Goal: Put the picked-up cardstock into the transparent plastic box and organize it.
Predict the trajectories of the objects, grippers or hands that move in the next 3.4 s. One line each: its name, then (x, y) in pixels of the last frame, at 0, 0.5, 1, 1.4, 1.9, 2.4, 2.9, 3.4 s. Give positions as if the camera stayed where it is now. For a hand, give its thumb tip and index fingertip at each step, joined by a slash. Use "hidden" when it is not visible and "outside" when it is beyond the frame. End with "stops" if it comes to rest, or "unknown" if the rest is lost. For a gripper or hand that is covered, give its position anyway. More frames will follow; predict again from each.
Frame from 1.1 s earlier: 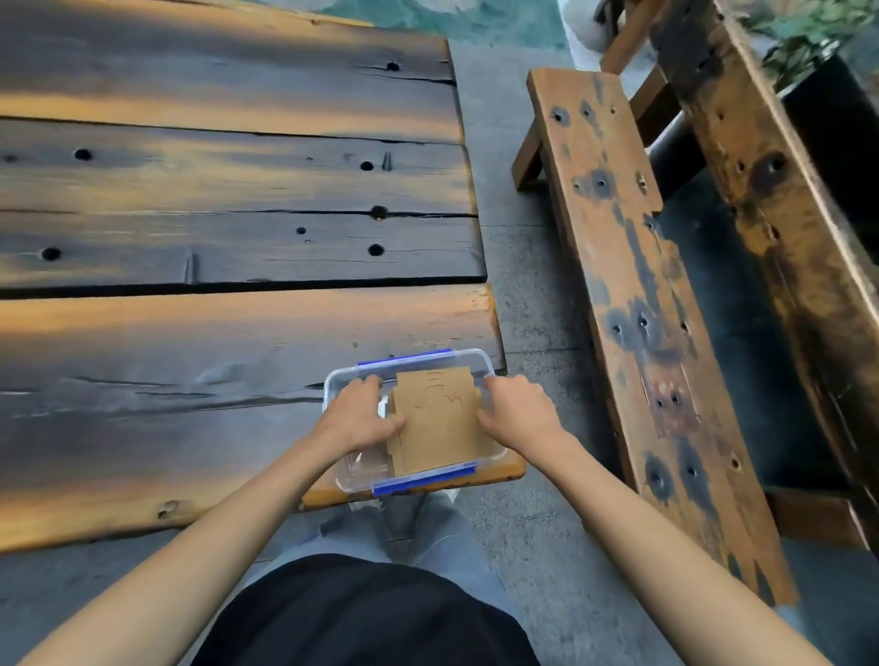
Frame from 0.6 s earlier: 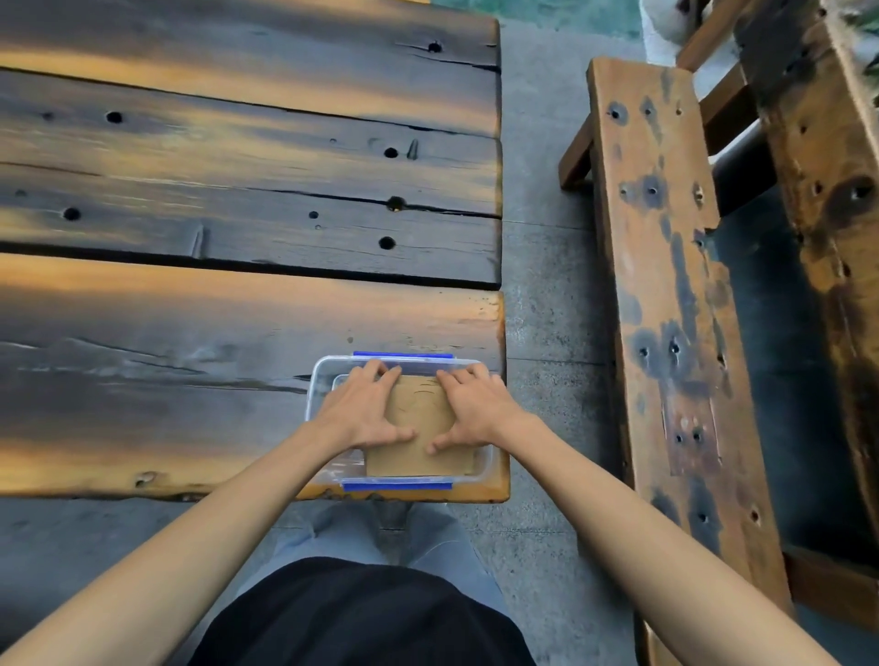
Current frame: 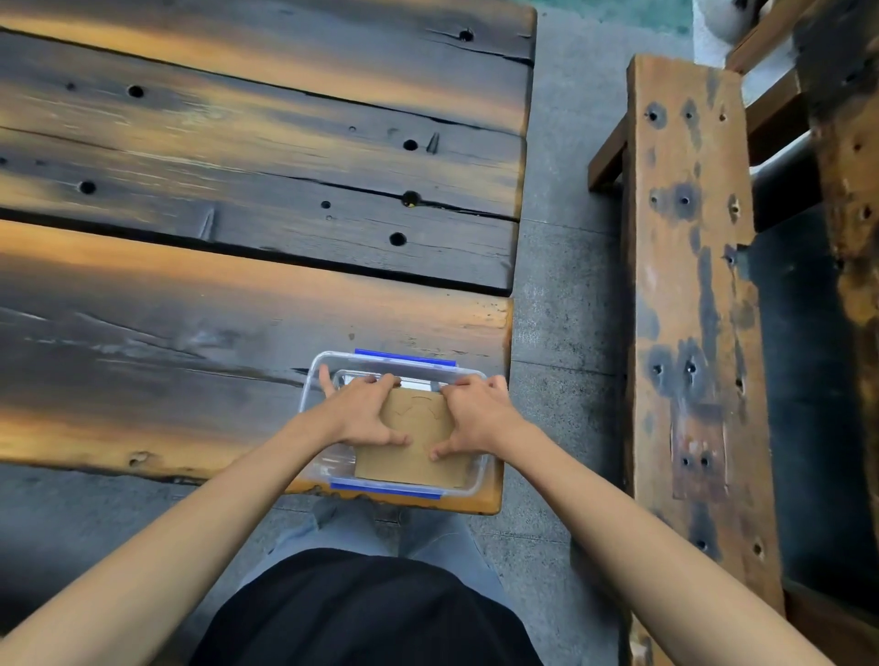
left hand: (415, 435)/(396, 386) (414, 429)/(385, 382) (417, 428)/(395, 387) (407, 428)/(392, 382) (410, 436)/(391, 384) (402, 441)/(401, 410) (402, 443)/(399, 411) (403, 425)/(384, 374)
right hand: (428, 457)/(446, 404) (416, 452)/(432, 407) (415, 449)/(426, 393) (407, 433)/(428, 395) (412, 443)/(432, 409) (411, 446)/(427, 410) (412, 449)/(426, 412) (410, 418)/(422, 380)

